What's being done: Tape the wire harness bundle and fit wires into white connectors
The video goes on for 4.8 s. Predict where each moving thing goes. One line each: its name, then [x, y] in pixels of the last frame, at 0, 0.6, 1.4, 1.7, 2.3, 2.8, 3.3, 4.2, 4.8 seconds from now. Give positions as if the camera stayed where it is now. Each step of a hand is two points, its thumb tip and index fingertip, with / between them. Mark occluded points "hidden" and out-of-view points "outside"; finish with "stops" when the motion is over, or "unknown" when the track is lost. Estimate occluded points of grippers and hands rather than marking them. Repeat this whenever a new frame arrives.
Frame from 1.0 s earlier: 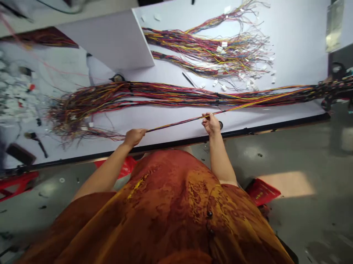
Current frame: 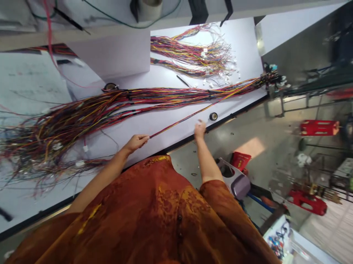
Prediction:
black tape roll: [213, 117] [162, 142] [151, 134] [150, 134] [151, 137] [159, 149] [148, 163] [178, 128] [178, 128]
thin multicolored wire bundle: [163, 131] [160, 134] [155, 140] [155, 142] [154, 143] [158, 142] [155, 135] hidden hidden
left hand: [150, 138]/[149, 140] [150, 141]/[151, 142] [148, 145]/[150, 147] [149, 147]/[149, 150] [148, 147]/[150, 150] [152, 146]/[151, 147] [148, 140]/[148, 141] unknown

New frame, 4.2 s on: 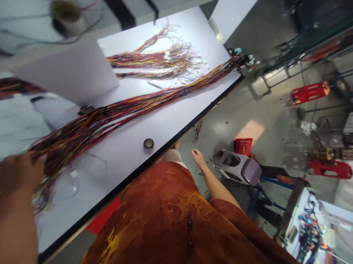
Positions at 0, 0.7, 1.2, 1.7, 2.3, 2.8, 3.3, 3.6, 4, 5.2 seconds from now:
thin red and yellow wire bundle: hidden [240, 72] [240, 81] [228, 101] [195, 138] [184, 143] [180, 146] [180, 150] [176, 154] [173, 153]
right hand: [192, 150]/[191, 151] [242, 76]/[242, 71] [242, 87]/[240, 89] [224, 103]/[222, 109] [187, 146]/[187, 149] [180, 153]/[177, 154] [173, 155]/[173, 156] [168, 164]/[171, 164] [159, 173]/[162, 177] [158, 200]/[157, 192]

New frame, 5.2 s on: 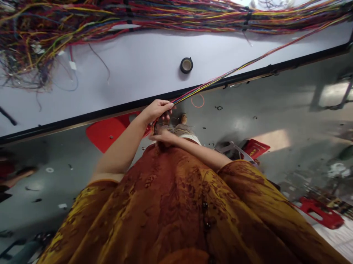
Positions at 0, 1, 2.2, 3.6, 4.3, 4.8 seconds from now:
black tape roll: [186, 65] [186, 65] [186, 65] [186, 65] [186, 65] [221, 43]
thin red and yellow wire bundle: [188, 95] [186, 106] [191, 79] [268, 49] [299, 39] [282, 43]
left hand: [176, 106]/[177, 111] [160, 119]/[159, 118] unknown
right hand: [149, 135]/[151, 129] [142, 131]/[145, 133] [213, 59]/[209, 69] [295, 35]/[286, 39] [259, 53]/[259, 55] [247, 35]/[239, 42]

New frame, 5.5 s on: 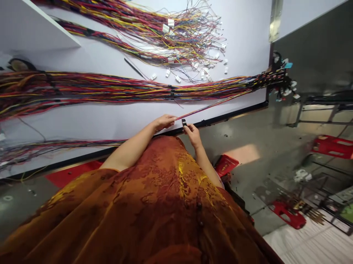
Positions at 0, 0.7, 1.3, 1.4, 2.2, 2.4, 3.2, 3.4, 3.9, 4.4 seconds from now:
black tape roll: [184, 123] [176, 111] [181, 125] [179, 115] [183, 128] [175, 130] [197, 117] stops
thin red and yellow wire bundle: [178, 119] [176, 120] [178, 122] [177, 119] [181, 122] [179, 115] [147, 126] [121, 134] [100, 140] [110, 134]
left hand: [180, 120]/[177, 122] [180, 120]/[177, 125] [179, 121]/[177, 125] [178, 120]/[177, 124] [180, 122]/[180, 124] [178, 117]/[177, 120] [115, 136]/[116, 141] [88, 144]/[90, 150] [86, 145]/[94, 143] [84, 143]/[93, 143]
right hand: [184, 126]/[185, 127] [178, 114]/[179, 113] [180, 128]/[179, 126] [179, 123]/[178, 121] [182, 125]/[179, 126] [170, 130]/[171, 133] [180, 114]/[178, 116] [148, 122]/[145, 123] [74, 141]/[75, 140] [180, 121]/[186, 117]

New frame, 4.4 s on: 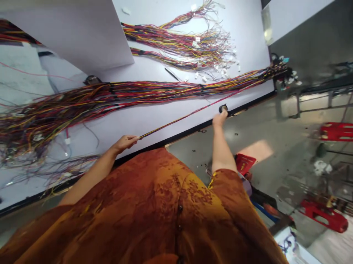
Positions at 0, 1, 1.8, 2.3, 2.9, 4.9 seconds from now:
black tape roll: [223, 109] [137, 152] [130, 139] [133, 143] [138, 152] [148, 111]
thin red and yellow wire bundle: [157, 129] [141, 139] [140, 138] [141, 139] [143, 139] [128, 131]
left hand: [140, 137]/[142, 139] [129, 146]/[131, 148] [122, 147]/[126, 151] [121, 147]/[126, 150] [128, 148]/[130, 148] unknown
right hand: [214, 111]/[218, 108] [133, 155]/[133, 155] [126, 152]/[127, 146] [122, 143]/[127, 140] [126, 154]/[128, 151] [95, 149]/[87, 143]

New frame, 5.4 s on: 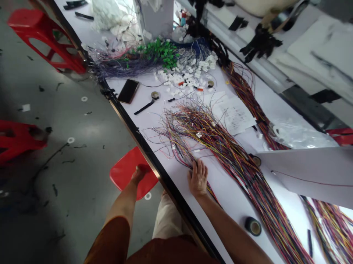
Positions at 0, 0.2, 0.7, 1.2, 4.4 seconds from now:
thin red and yellow wire bundle: [215, 198] [215, 198] [215, 198] [224, 213] [181, 181]
right hand: [190, 171]/[193, 161] [191, 171]/[193, 161] [191, 171]/[192, 161] [190, 169]/[195, 161] [191, 150]/[189, 151]

